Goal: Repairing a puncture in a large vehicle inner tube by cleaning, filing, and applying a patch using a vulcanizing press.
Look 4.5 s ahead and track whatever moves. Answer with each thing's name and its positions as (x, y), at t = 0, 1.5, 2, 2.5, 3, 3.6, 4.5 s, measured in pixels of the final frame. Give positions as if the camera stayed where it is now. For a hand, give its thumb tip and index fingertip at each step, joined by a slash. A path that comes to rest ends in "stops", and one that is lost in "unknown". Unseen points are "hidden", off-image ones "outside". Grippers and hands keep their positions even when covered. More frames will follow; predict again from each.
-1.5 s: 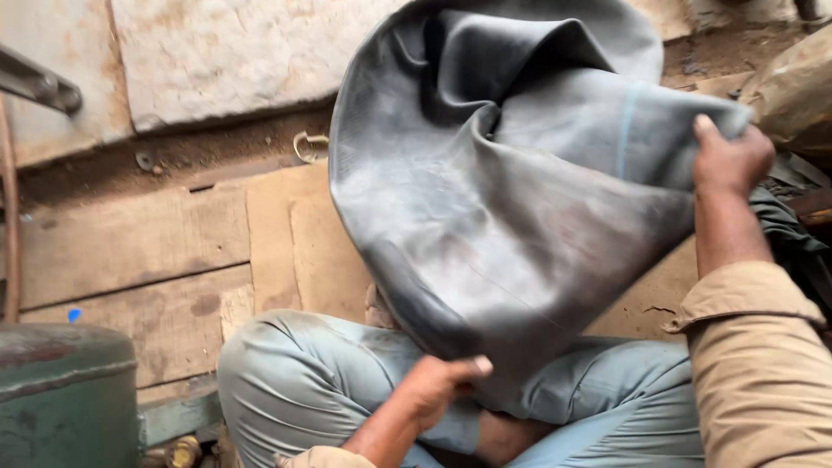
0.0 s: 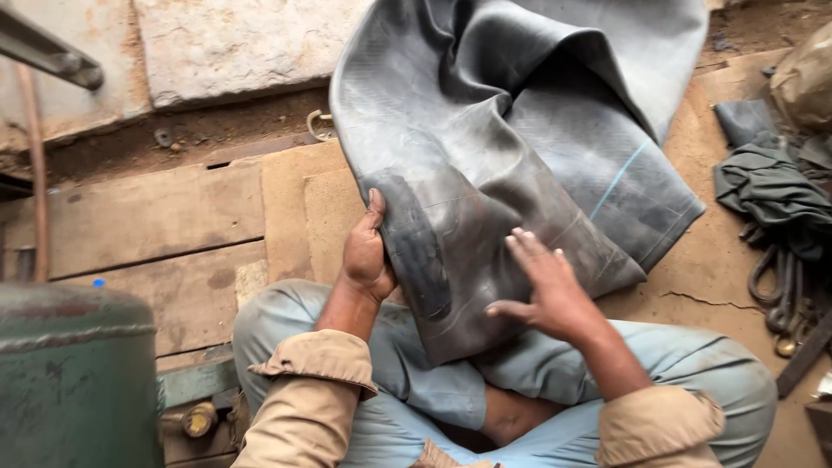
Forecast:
large black rubber inner tube: (514, 156) (505, 157) (504, 157) (504, 154) (516, 137) (525, 147) (510, 157)
left hand: (371, 190)/(411, 188) (405, 271)/(419, 261) (391, 246)/(422, 242) (376, 219)/(406, 217) (379, 216)/(417, 216) (414, 219)/(447, 229) (421, 280)/(428, 261)
right hand: (490, 313)/(511, 235) (507, 291)/(524, 286) (512, 300)/(537, 307) (527, 163)/(551, 166) (568, 108)/(588, 130) (591, 133)/(602, 156) (446, 328)/(457, 294)

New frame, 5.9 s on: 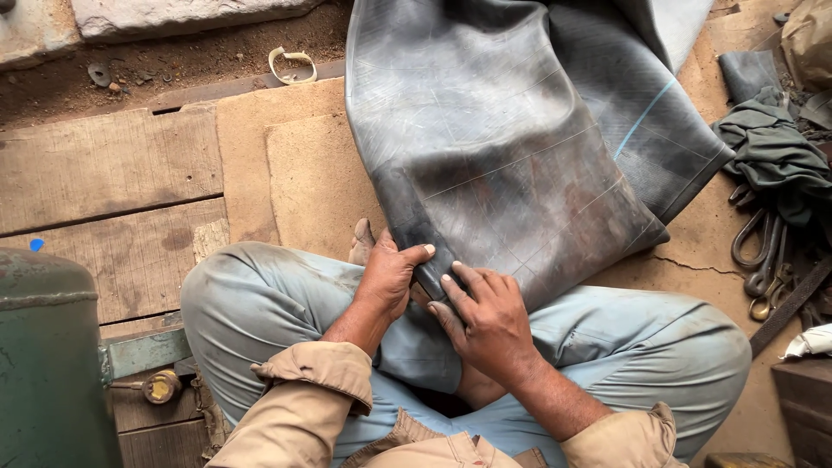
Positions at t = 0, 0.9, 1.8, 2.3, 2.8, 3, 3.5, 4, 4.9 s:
large black rubber inner tube: (526, 120) (537, 125) (529, 131) (519, 128) (509, 127) stops
left hand: (432, 247)/(421, 224) (431, 226)/(430, 206) (418, 289)/(426, 261) (409, 271)/(415, 247) (419, 268)/(418, 244) (420, 268)/(417, 244) (399, 243)/(410, 240) (401, 241)/(411, 241) (409, 243)/(401, 230)
right hand: (434, 311)/(444, 278) (419, 309)/(440, 314) (490, 267)/(491, 268) (490, 242)/(493, 237) (489, 240)/(490, 238) (488, 240)/(489, 238) (480, 250)/(482, 246) (476, 251)/(479, 248) (414, 308)/(421, 276)

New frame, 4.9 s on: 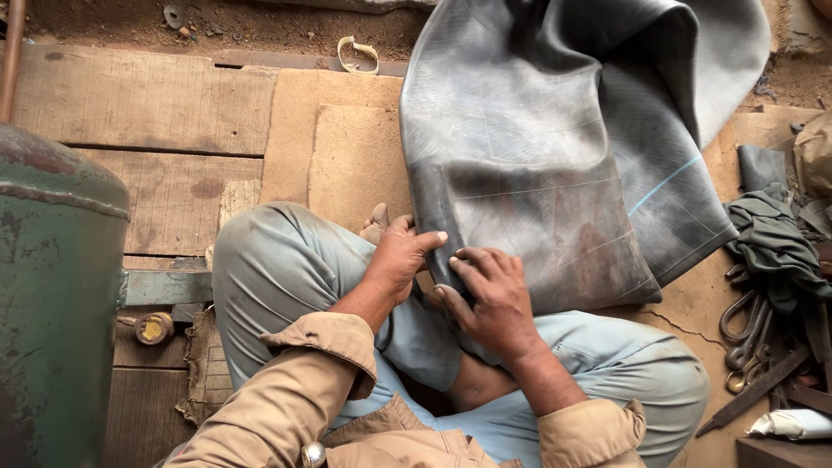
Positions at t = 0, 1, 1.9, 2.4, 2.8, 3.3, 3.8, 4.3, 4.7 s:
left hand: (442, 232)/(434, 219) (428, 225)/(432, 222) (436, 229)/(443, 221) (439, 228)/(446, 222) (440, 228)/(448, 222) (435, 227)/(443, 223) (427, 215)/(435, 222) (432, 219)/(436, 219) (434, 218)/(440, 218)
right hand: (441, 289)/(454, 261) (449, 272)/(478, 243) (455, 255)/(468, 247) (447, 247)/(469, 237) (452, 239)/(464, 239) (445, 251)/(467, 226) (431, 268)/(446, 244) (429, 269)/(447, 232) (429, 275)/(446, 244)

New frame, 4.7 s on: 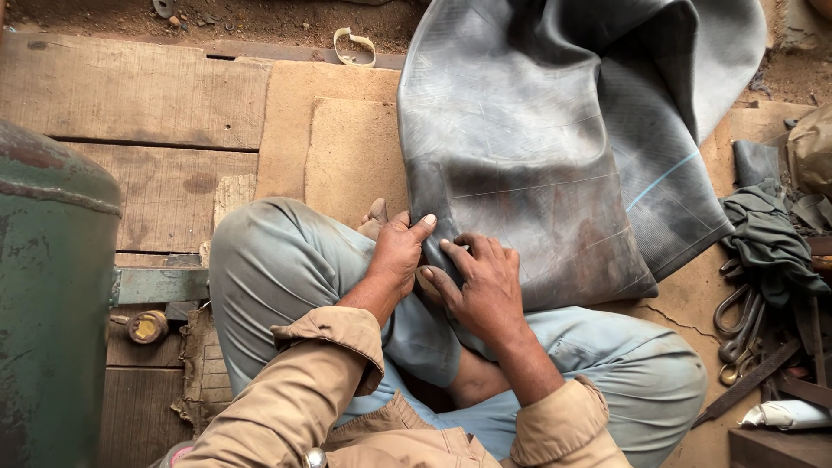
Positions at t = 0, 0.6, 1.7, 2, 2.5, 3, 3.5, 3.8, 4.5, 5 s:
large black rubber inner tube: (562, 146) (560, 143) (570, 141) (569, 141) (570, 140) (573, 140) (579, 145) (579, 138) stops
left hand: (431, 215)/(437, 215) (417, 205)/(437, 214) (444, 252)/(450, 212) (448, 251)/(459, 219) (444, 250)/(454, 219) (450, 227)/(444, 211) (464, 220)/(465, 213) (440, 161)/(453, 166) (452, 136)/(451, 128) (427, 118)/(437, 127)
right hand: (427, 273)/(444, 242) (495, 281)/(497, 259) (499, 279)/(493, 272) (497, 282)/(492, 272) (459, 297)/(467, 282) (453, 300)/(465, 287) (440, 303)/(464, 257) (444, 303)/(459, 258) (448, 285)/(493, 233) (488, 266)/(521, 226)

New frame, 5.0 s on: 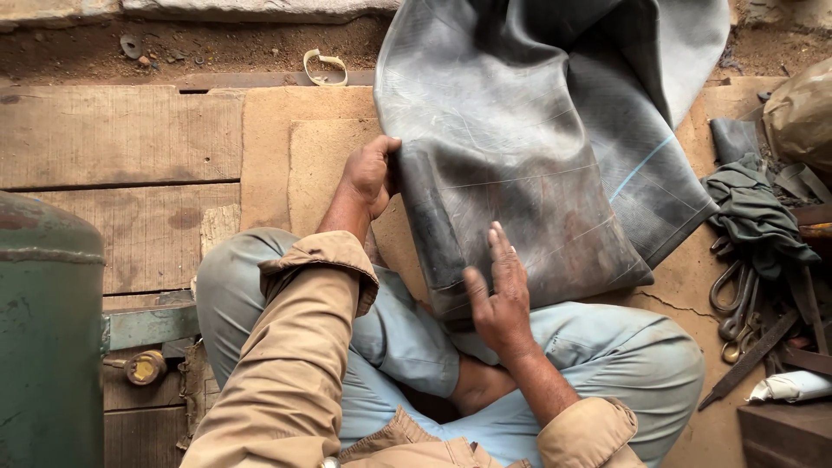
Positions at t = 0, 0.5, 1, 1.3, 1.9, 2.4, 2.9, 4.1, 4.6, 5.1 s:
large black rubber inner tube: (538, 139) (533, 139) (532, 132) (541, 139) (537, 151) (540, 149) (537, 139) (538, 135) (539, 139) (545, 157)
left hand: (391, 137)/(404, 144) (405, 137)/(414, 136) (423, 138)/(413, 116) (427, 126)/(419, 110) (420, 198)/(391, 199) (423, 202)/(385, 207) (420, 220)/(382, 173) (419, 181)/(411, 155) (437, 252)/(432, 247) (421, 334)/(419, 323)
right hand: (465, 274)/(493, 231) (417, 309)/(442, 250) (435, 226)/(444, 192) (437, 202)/(449, 158) (463, 192)/(466, 174) (667, 193)/(723, 206) (667, 189)/(683, 198) (445, 278)/(443, 200) (457, 256)/(455, 204) (438, 300)/(458, 243)

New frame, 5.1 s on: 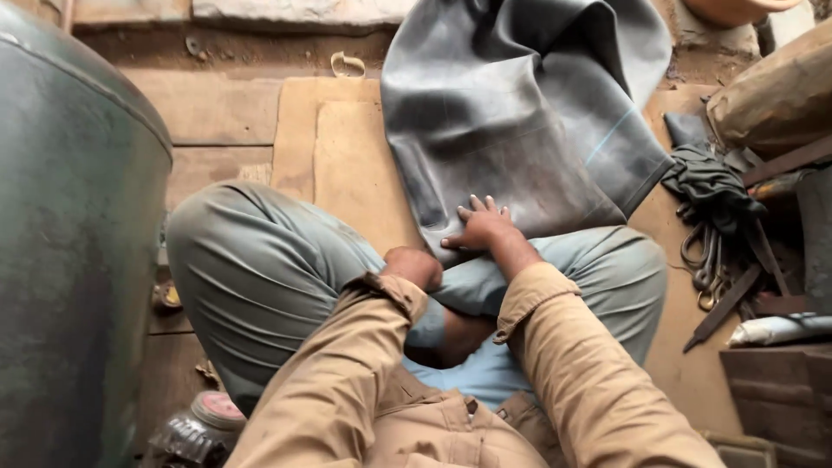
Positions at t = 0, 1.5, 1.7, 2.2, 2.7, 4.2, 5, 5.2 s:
left hand: (430, 278)/(429, 276) (425, 184)/(397, 189) (424, 189)/(394, 184) (424, 191)/(395, 186) (427, 195)/(398, 192) (437, 215)/(427, 222) (433, 225)/(422, 224) (434, 227)/(424, 224)
right hand: (444, 248)/(461, 207) (445, 248)/(437, 213) (445, 249)/(438, 213) (447, 251)/(439, 217) (446, 244)/(439, 213) (456, 221)/(449, 210) (449, 224)/(455, 219) (446, 227)/(458, 222)

